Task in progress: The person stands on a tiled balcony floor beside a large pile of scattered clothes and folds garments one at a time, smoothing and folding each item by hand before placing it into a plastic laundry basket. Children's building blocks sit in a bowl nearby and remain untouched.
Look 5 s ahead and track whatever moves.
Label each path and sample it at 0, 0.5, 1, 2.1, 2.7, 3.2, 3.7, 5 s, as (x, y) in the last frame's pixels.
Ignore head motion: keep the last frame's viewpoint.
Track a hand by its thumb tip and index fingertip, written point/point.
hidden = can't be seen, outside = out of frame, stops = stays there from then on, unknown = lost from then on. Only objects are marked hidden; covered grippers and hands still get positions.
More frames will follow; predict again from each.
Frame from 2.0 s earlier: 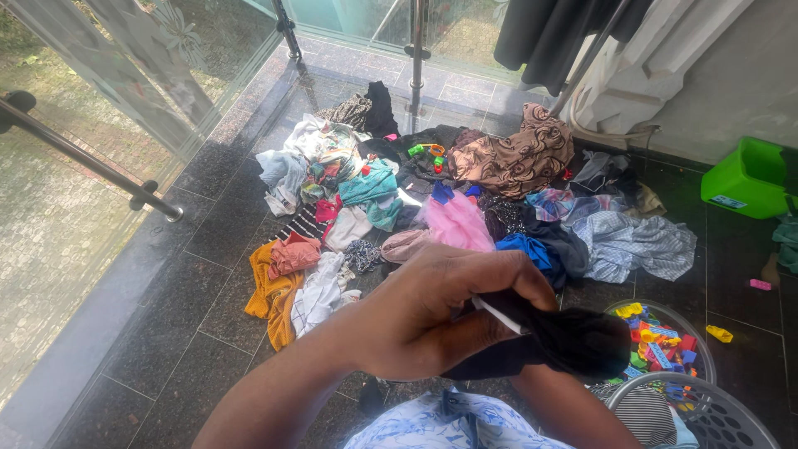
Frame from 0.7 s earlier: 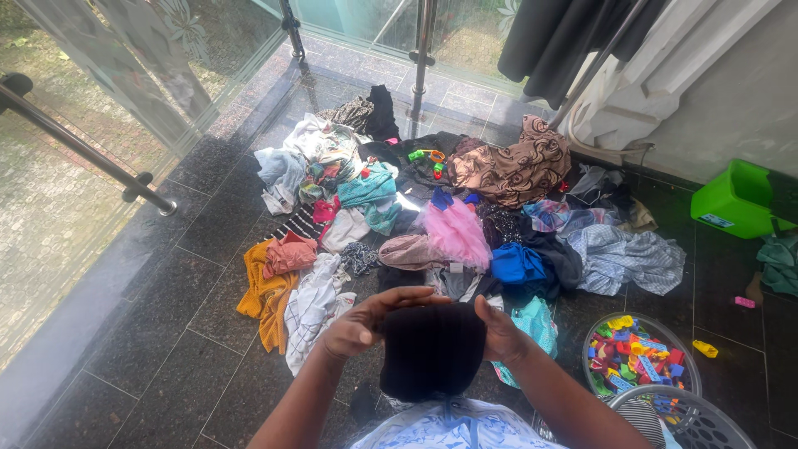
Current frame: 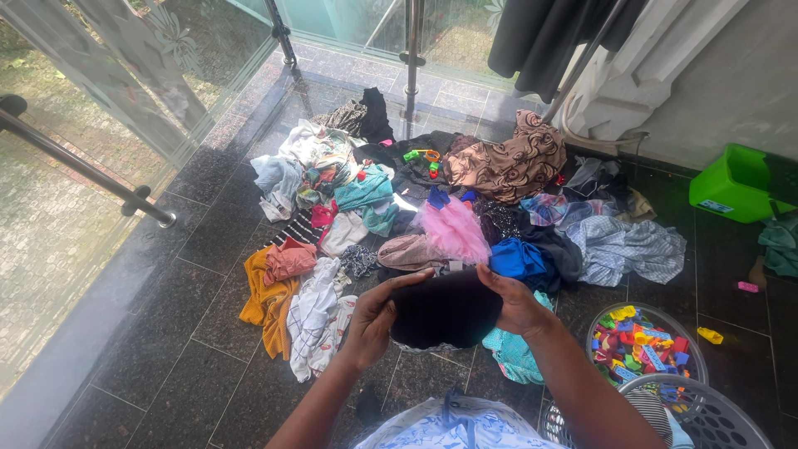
black garment with black-and-white patterned trim: (444, 311) (438, 320) (448, 325) (455, 307) (417, 273) (435, 292) (451, 298) (426, 301)
left hand: (402, 301)/(427, 276) (351, 290)/(421, 247) (371, 301)/(426, 306) (422, 353)/(442, 339) (430, 321)/(435, 300) (470, 329)/(477, 308) (449, 363)/(464, 333) (382, 284)/(423, 279)
right hand: (482, 267)/(448, 283) (517, 270)/(446, 294) (589, 262)/(497, 276) (517, 216)/(466, 240) (502, 275)/(476, 281) (483, 278)/(460, 273) (486, 272)/(479, 265) (448, 274)/(451, 261)

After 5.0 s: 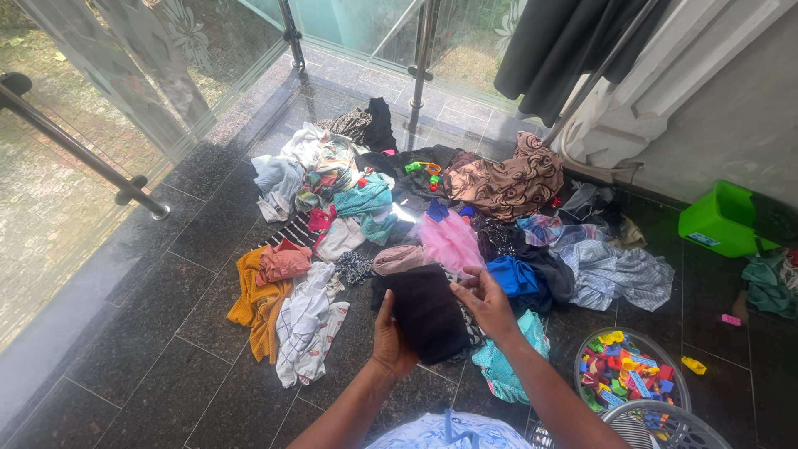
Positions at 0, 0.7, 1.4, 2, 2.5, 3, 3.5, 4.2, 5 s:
black garment with black-and-white patterned trim: (431, 312) (431, 314) (455, 294) (468, 319) (472, 343) (444, 375) (458, 436) outside outside
left hand: (390, 292)/(429, 290) (435, 314)/(439, 307) (466, 312)/(457, 295) (438, 282)/(444, 285) (436, 304)/(446, 317) (415, 329)/(422, 341) (435, 373)/(444, 383) outside outside
right hand: (453, 286)/(457, 274) (452, 302)/(470, 271) (490, 291)/(475, 288) (497, 303)/(492, 295) (508, 307)/(502, 298) (469, 376)/(464, 341) (502, 427)/(494, 419) outside outside

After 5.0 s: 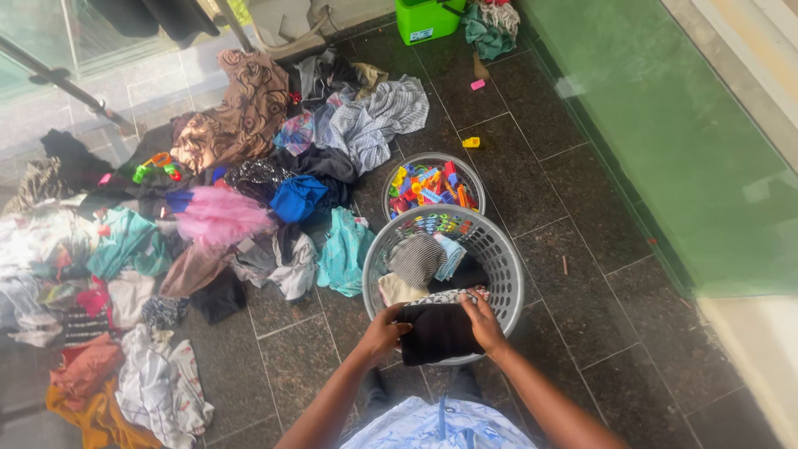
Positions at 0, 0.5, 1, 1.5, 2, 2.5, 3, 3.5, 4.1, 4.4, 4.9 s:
black garment with black-and-white patterned trim: (441, 327) (476, 311) (478, 295) (470, 288) (453, 286) (453, 286) (453, 286) hidden hidden hidden hidden
left hand: (409, 324)/(410, 304) (457, 313)/(454, 295) (460, 294)/(452, 285) (455, 306)/(435, 288) (463, 309)/(449, 296) (410, 313)/(398, 301) (357, 361)/(346, 349) (260, 427)/(254, 414) (179, 392)/(180, 384) (133, 392)/(136, 386) (74, 409)/(80, 401)
right hand: (462, 295)/(461, 287) (495, 290)/(488, 275) (489, 276)/(486, 268) (485, 273)/(489, 255) (483, 294)/(479, 273) (450, 275)/(438, 260) (389, 298)/(378, 289) (278, 355)/(272, 357) (203, 315)/(204, 320) (172, 301)/(173, 307) (154, 300)/(157, 304)

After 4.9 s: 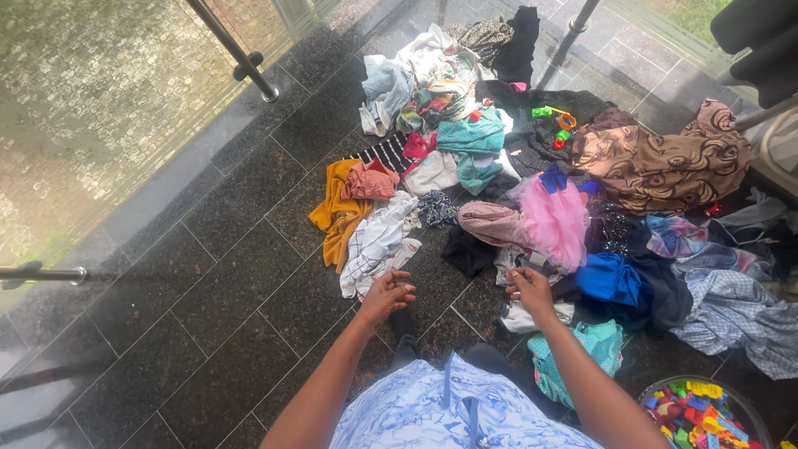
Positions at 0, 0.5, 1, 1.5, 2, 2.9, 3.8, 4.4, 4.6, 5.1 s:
plain black shorts: (469, 252) (469, 252) (469, 252) (468, 252) (468, 201) (457, 282) (496, 255) (488, 261) (440, 283) (454, 291)
left hand: (409, 289)/(410, 277) (419, 262)/(421, 254) (448, 250)/(448, 245) (443, 238)/(445, 232) (440, 208)/(439, 195) (462, 246)/(458, 240) (435, 257)/(435, 249) (469, 254)/(478, 230) (475, 278)/(491, 261) (416, 266)/(449, 236)
right hand: (514, 272)/(507, 271) (509, 265)/(508, 262) (492, 270)/(495, 268) (482, 262)/(479, 258) (476, 222)/(474, 220) (474, 241)/(463, 197) (549, 235)/(531, 229) (533, 267)/(561, 241) (489, 282)/(492, 244) (503, 295)/(512, 286)

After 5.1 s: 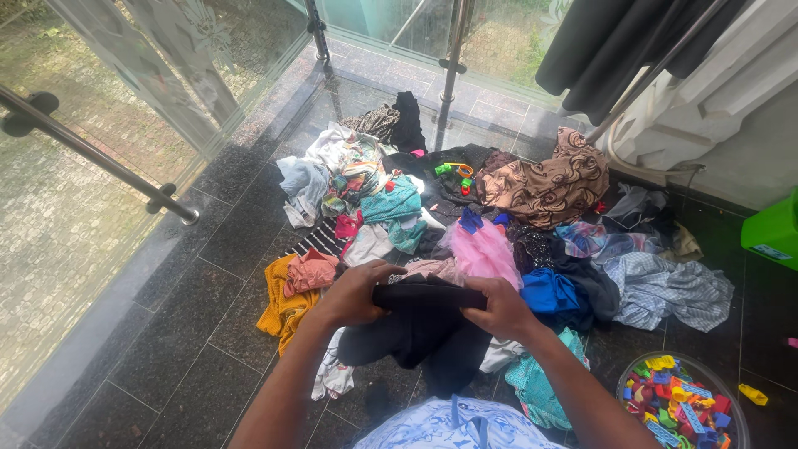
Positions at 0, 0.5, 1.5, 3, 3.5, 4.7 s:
plain black shorts: (424, 324) (442, 283) (428, 300) (437, 281) (440, 279) (441, 286)
left hand: (384, 310)/(405, 273) (368, 263)/(361, 261) (334, 276)/(343, 262) (301, 268)/(296, 240) (295, 258)/(296, 250) (440, 299)/(441, 265)
right hand: (466, 313)/(471, 303) (497, 300)/(508, 292) (532, 294)/(529, 288) (578, 287)/(578, 261) (593, 252)/(594, 237) (483, 299)/(476, 261)

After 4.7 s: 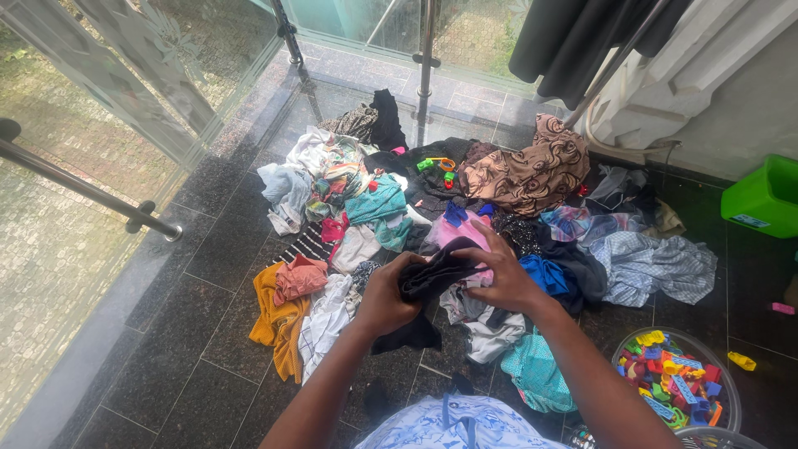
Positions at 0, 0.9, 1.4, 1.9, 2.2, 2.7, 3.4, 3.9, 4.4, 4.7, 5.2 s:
plain black shorts: (426, 284) (445, 283) (433, 276) (430, 241) (427, 255) (442, 272) (399, 228) (424, 280) (435, 297) (444, 309) (459, 305)
left hand: (426, 297)/(424, 263) (382, 312)/(388, 273) (442, 250)/(417, 221) (432, 269)/(424, 209) (412, 280)/(420, 212) (403, 266)/(350, 222) (391, 248)/(407, 247) (372, 232)/(405, 234) (386, 259)/(405, 267) (417, 297)/(423, 281) (424, 292)/(443, 292)
right hand: (471, 293)/(460, 256) (510, 295)/(508, 278) (450, 235)/(460, 225) (458, 253)/(442, 248) (468, 275)/(475, 208) (444, 234)/(451, 211) (460, 262)/(460, 217) (445, 288)/(437, 266) (455, 295)/(450, 283) (472, 284)/(460, 277) (511, 313)/(486, 276)

